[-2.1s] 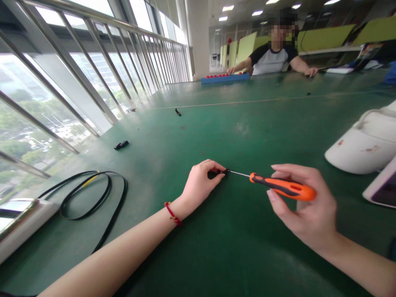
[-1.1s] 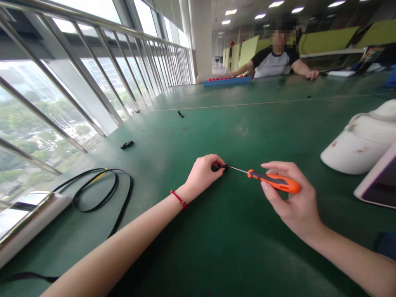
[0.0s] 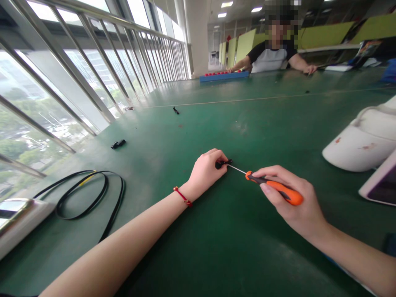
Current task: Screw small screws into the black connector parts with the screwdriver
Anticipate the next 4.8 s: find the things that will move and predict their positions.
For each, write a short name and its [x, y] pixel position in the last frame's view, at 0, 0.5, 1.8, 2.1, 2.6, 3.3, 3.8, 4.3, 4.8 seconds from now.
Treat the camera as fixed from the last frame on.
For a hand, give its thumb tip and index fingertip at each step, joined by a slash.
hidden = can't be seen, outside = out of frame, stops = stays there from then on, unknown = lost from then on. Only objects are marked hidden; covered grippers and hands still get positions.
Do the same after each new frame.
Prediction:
orange and black screwdriver: [273, 186] [273, 179] [271, 180] [270, 182] [272, 176] [269, 179] [269, 179] [266, 173] [268, 174]
small black connector part: [224, 163] [224, 164] [223, 163] [223, 163] [219, 159] [220, 159] [219, 158] [228, 160] [247, 170]
left hand: [224, 166]/[228, 165] [224, 166]/[227, 164] [224, 166]/[227, 165] [224, 165]/[227, 163] [223, 162]/[224, 160] [224, 159]/[225, 161] [224, 157]/[224, 159] [233, 160]/[232, 159] [249, 173]/[248, 171]
right hand: [259, 185]/[255, 181] [260, 185]/[265, 170] [257, 185]/[260, 171] [256, 185]/[259, 169] [259, 175]/[259, 170] [254, 178]/[255, 176] [254, 177]/[254, 176] [252, 176]/[249, 170] [251, 176]/[250, 172]

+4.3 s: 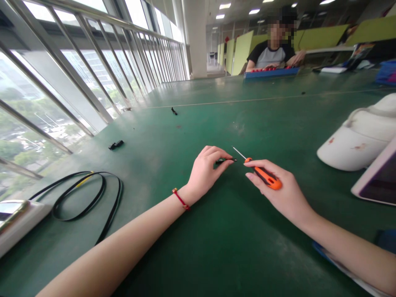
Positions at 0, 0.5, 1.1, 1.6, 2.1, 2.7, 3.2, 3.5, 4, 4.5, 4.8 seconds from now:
orange and black screwdriver: [262, 172] [264, 174] [263, 171] [262, 173] [261, 174] [260, 174] [261, 174] [260, 175] [260, 174] [278, 179] [280, 185]
small black connector part: [226, 160] [244, 170] [223, 162] [192, 148] [120, 153] [119, 153] [120, 153] [147, 155] [211, 158] [223, 164] [223, 164]
left hand: [230, 160]/[230, 159] [245, 173]/[245, 171] [227, 165]/[226, 164] [192, 151]/[190, 153] [122, 157]/[118, 157] [119, 155]/[115, 154] [120, 155]/[116, 155] unknown
right hand: [249, 175]/[246, 170] [248, 176]/[246, 172] [250, 174]/[248, 171] [250, 176]/[246, 173] [249, 178]/[246, 174] [249, 179]/[246, 176] [249, 179]/[246, 176] [249, 179]/[246, 176] [248, 179]/[245, 175] [261, 177]/[264, 175] [260, 183]/[264, 182]

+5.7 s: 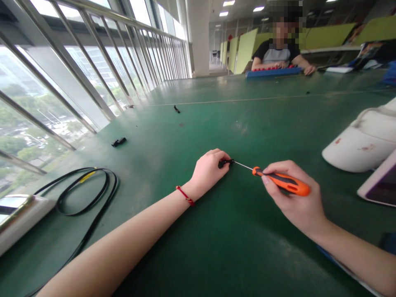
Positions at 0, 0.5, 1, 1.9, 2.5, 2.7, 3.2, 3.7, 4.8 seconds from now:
orange and black screwdriver: [280, 180] [280, 182] [277, 176] [274, 187] [277, 177] [275, 186] [277, 175] [277, 184] [276, 176]
right hand: [264, 178]/[266, 177] [263, 179]/[267, 174] [263, 181]/[268, 169] [259, 184]/[264, 168] [262, 182]/[270, 161] [260, 183]/[262, 172] [264, 182]/[270, 165] [261, 185]/[270, 162] [264, 181]/[269, 165]

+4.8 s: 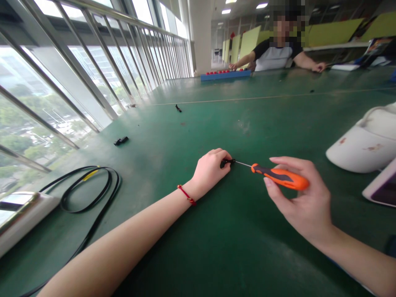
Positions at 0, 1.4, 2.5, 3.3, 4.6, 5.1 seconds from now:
orange and black screwdriver: [278, 176] [276, 188] stops
right hand: [266, 181]/[271, 164] [259, 185]/[260, 170] [260, 184]/[259, 176] [261, 184]/[260, 179] [262, 182]/[270, 159] [259, 184]/[262, 169]

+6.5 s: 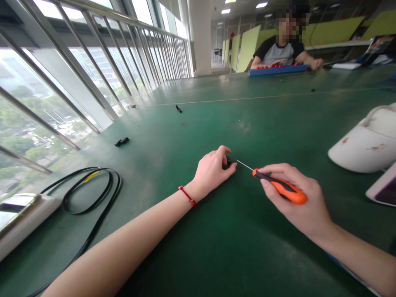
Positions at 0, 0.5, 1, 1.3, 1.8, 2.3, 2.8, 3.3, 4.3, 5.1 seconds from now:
orange and black screwdriver: [278, 184] [280, 185] [279, 185] [279, 186] [282, 183] [281, 175] [281, 186] stops
right hand: [262, 182]/[259, 175] [264, 182]/[262, 178] [264, 183]/[263, 180] [264, 185]/[262, 181] [266, 180]/[265, 172] [269, 179]/[272, 167] [266, 182]/[269, 167] [264, 182]/[265, 172] [264, 183]/[266, 171] [263, 183]/[260, 179]

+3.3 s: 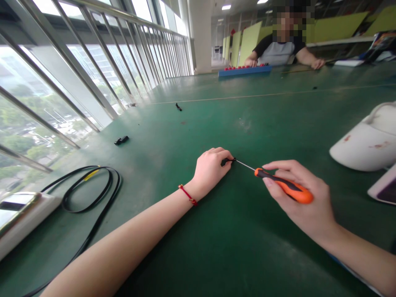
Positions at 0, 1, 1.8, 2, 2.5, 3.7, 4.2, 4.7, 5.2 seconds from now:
orange and black screwdriver: [282, 184] [282, 184] [280, 186] [283, 182] [277, 182] [274, 175] [267, 173] [262, 177] [261, 178]
small black connector part: [228, 161] [227, 160] [227, 160] [226, 159] [224, 157] [224, 152] [231, 167] [243, 177] [242, 176]
left hand: [229, 162]/[233, 162] [229, 162]/[233, 162] [229, 162]/[232, 161] [229, 160]/[231, 159] [228, 158]/[230, 158] [225, 154]/[227, 152] [232, 169]/[235, 169] [240, 181]/[242, 179] [237, 178]/[237, 177]
right hand: [265, 180]/[266, 170] [265, 182]/[267, 170] [263, 182]/[261, 177] [265, 179]/[263, 177] [262, 180]/[259, 179] [260, 176]/[256, 173] [253, 178]/[252, 171] [249, 181]/[246, 178] [250, 182]/[245, 178]

